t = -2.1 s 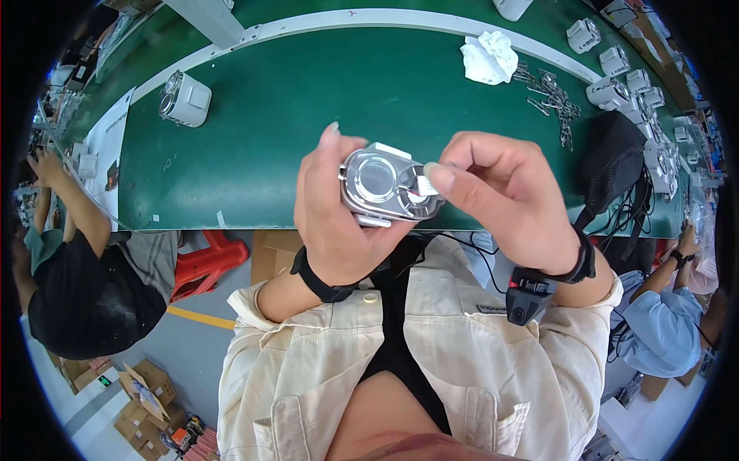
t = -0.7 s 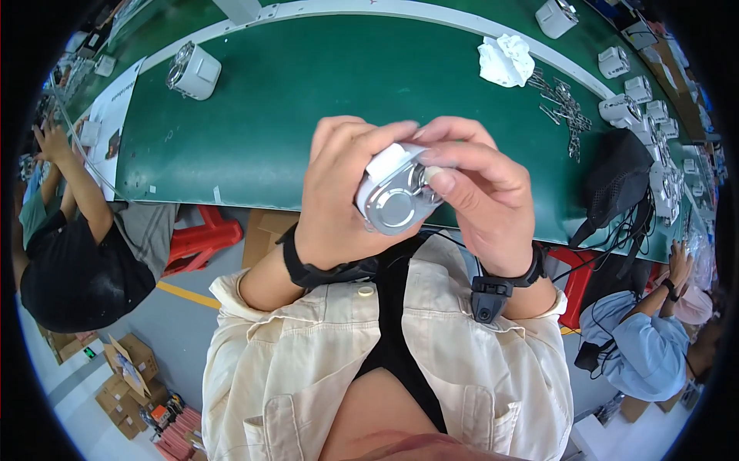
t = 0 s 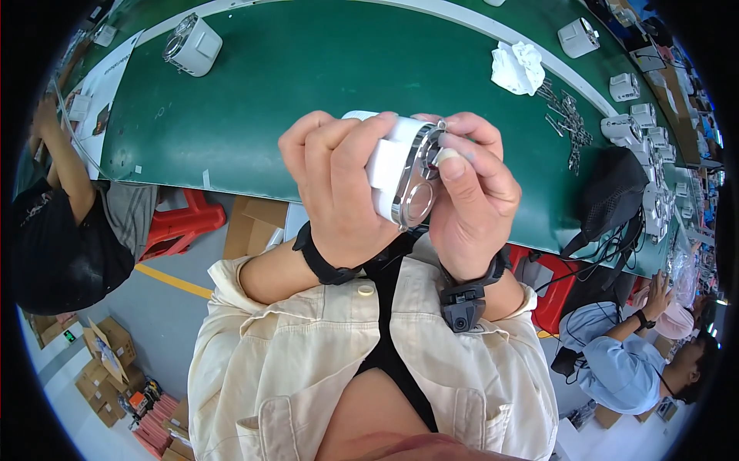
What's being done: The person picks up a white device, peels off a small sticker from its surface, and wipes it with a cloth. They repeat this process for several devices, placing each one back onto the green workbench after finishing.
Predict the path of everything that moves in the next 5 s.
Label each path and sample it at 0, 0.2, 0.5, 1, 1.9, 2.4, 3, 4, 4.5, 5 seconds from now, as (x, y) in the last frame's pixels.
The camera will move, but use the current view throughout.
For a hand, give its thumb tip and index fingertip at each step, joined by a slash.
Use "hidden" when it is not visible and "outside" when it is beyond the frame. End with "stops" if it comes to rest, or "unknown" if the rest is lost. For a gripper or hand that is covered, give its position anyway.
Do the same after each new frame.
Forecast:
white device with chrome top: (398, 169) (393, 172) (403, 179) (409, 185) (407, 151) outside outside stops
white device with chrome top: (577, 38) (577, 38) (577, 38) (577, 38) (577, 38) (577, 38) hidden (367, 137) (396, 166) (402, 175)
right hand: (434, 165)/(439, 143) (423, 167)/(425, 138) (431, 155)/(416, 114) (427, 158)/(401, 134) (432, 122)/(396, 89) outside (598, 24)/(638, 39) (410, 159)/(412, 86) (438, 142)/(443, 122) (450, 152)/(449, 133)

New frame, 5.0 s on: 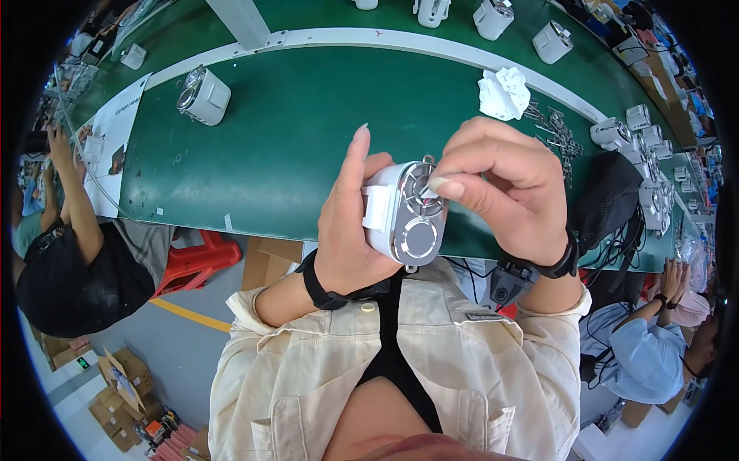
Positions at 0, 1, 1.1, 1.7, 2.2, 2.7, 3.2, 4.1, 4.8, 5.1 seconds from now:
white device with chrome top: (404, 213) (395, 201) (395, 201) (394, 205) (388, 199) (399, 210) (393, 210) outside outside outside
white device with chrome top: (552, 41) (552, 41) (552, 41) (552, 41) (552, 41) (552, 41) (552, 41) (552, 41) (609, 66) (526, 51)
left hand: (425, 221)/(358, 126) (417, 206)/(346, 122) (417, 206)/(347, 122) (418, 211)/(353, 122) (415, 207)/(349, 119) (419, 218)/(358, 120) (418, 218)/(348, 120) (354, 151)/(276, 97) (360, 151)/(296, 95) (408, 187)/(340, 88)
right hand: (441, 193)/(438, 177) (441, 193)/(436, 163) (442, 192)/(436, 163) (445, 204)/(437, 176) (439, 205)/(432, 175) (430, 181)/(395, 139) (419, 181)/(379, 158) outside (604, 62)/(618, 67) (545, 76)/(534, 28)

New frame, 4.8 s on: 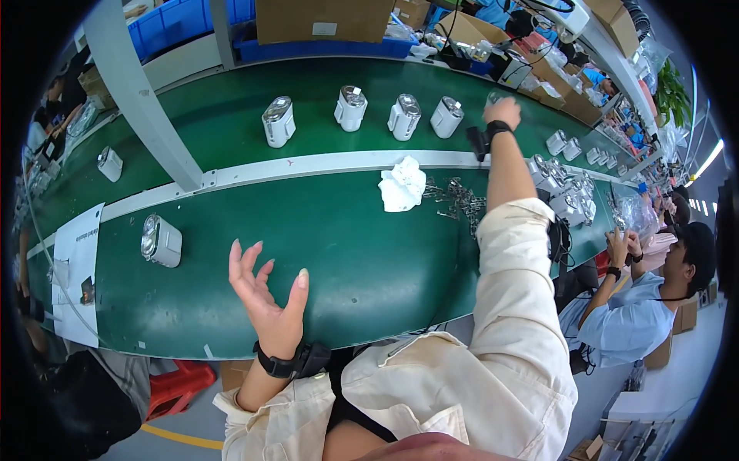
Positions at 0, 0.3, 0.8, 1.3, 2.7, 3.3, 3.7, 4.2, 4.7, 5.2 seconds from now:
white device with chrome top: (494, 106) (404, 155) (341, 321) (342, 312) (345, 336) (361, 337) (362, 333) (351, 327) (350, 327) (325, 294)
left hand: (299, 278)/(239, 242) (342, 298)/(271, 234) (368, 354)/(306, 274) (354, 313)/(298, 291) (357, 323)/(318, 320) (368, 322)/(351, 302) (371, 325)/(349, 303) (369, 321)/(340, 292) (372, 325)/(341, 290) (361, 310)/(270, 250)
right hand: (490, 103)/(503, 100) (425, 168)/(410, 125) (362, 317)/(349, 302) (364, 305)/(364, 299) (369, 331)/(314, 310) (364, 342)/(315, 296) (366, 330)/(317, 296) (354, 318)/(314, 288) (349, 324)/(315, 286) (332, 309)/(295, 239)

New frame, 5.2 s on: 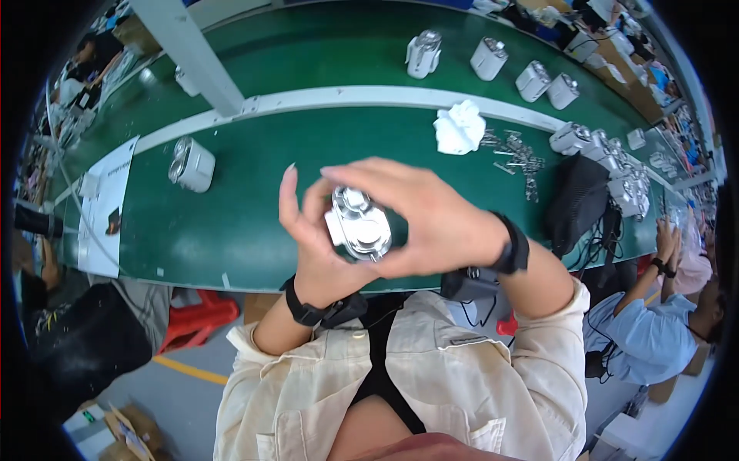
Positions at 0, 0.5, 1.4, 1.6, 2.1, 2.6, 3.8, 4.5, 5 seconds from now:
white device with chrome top: (359, 222) (353, 44) (375, 39) stops
white device with chrome top: (562, 91) (562, 91) (589, 64) (502, 37) (253, 167) (237, 183) stops
white device with chrome top: (488, 59) (488, 59) (488, 59) (496, 61) (512, 65) (504, 52) (385, 285) (394, 284) (402, 287)
left hand: (398, 251)/(304, 169) (370, 227)/(289, 165) (365, 222)/(296, 162) (385, 226)/(306, 151) (285, 185)/(219, 150) (304, 197)/(209, 160) (398, 280)/(357, 256) (398, 282)/(379, 241) (406, 290)/(391, 249)
right hand: (364, 243)/(333, 156) (350, 57)/(356, 22) (583, 61)/(594, 64) (533, 54)/(519, 29) (494, 45)/(514, 20) (503, 53)/(518, 19) (423, 318)/(417, 273) (427, 302)/(432, 258) (424, 274)/(422, 267)

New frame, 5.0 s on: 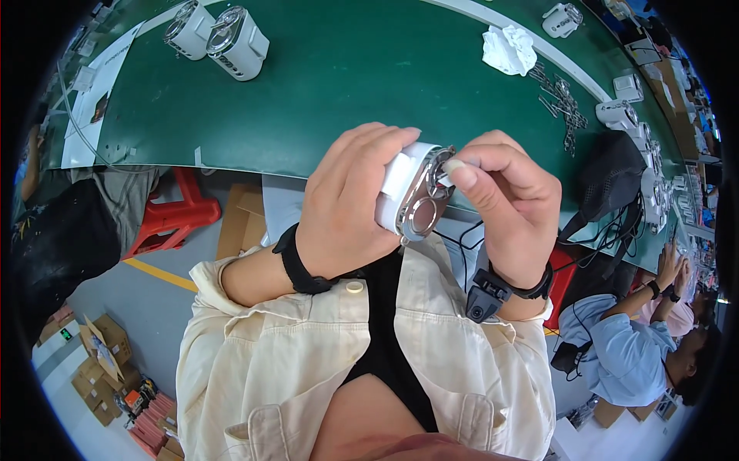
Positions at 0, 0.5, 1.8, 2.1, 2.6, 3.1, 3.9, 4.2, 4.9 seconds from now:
white device with chrome top: (413, 191) (409, 185) (407, 161) (416, 176) (431, 202) (421, 225) (389, 228) (382, 231) (405, 211)
crumpled white cloth: (508, 50) (508, 50) (511, 47) (509, 55) (439, 96) (441, 134) (421, 140) (420, 145) (413, 122)
left hand: (415, 198)/(413, 134) (432, 192)/(414, 121) (431, 169)/(409, 102) unknown
right hand: (451, 175)/(450, 164) (447, 183)/(453, 166) (509, 61)/(506, 52) (506, 72)/(505, 65) (458, 124)/(465, 93) (454, 173)/(454, 150) (459, 177)/(451, 158) (452, 182)/(455, 170) (466, 222)/(490, 182)

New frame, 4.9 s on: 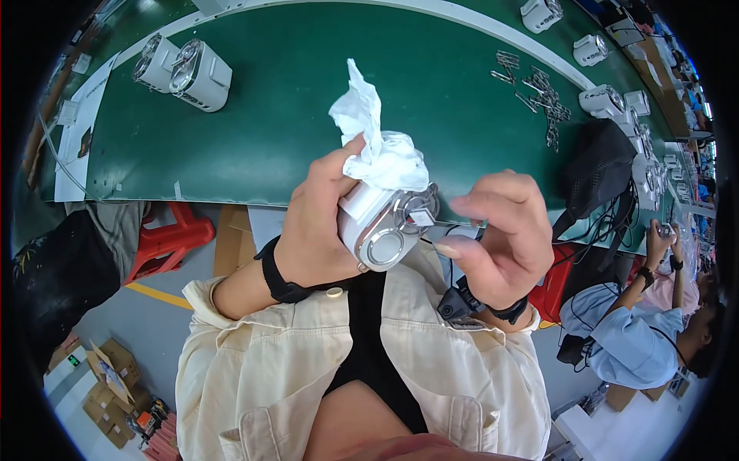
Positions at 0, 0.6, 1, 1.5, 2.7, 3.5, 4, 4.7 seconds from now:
white device with chrome top: (387, 225) (392, 228) (385, 218) (387, 214) (374, 206) (375, 161) (495, 0) hidden
crumpled white cloth: (376, 141) (378, 141) (366, 132) (365, 136) (348, 133) (351, 95) (323, 108) (317, 108)
left hand: (404, 242)/(366, 135) (407, 226)/(369, 136) (401, 219)/(355, 132) (406, 222)/(346, 135) (407, 205)/(355, 129) (404, 175)/(331, 98) (317, 126)/(307, 116) (329, 151)/(295, 97)
right hand: (435, 241)/(457, 198) (434, 218)/(439, 197) (422, 220)/(424, 189) (439, 203)/(411, 131) (395, 177)/(389, 94) (399, 127)/(403, 72) outside outside

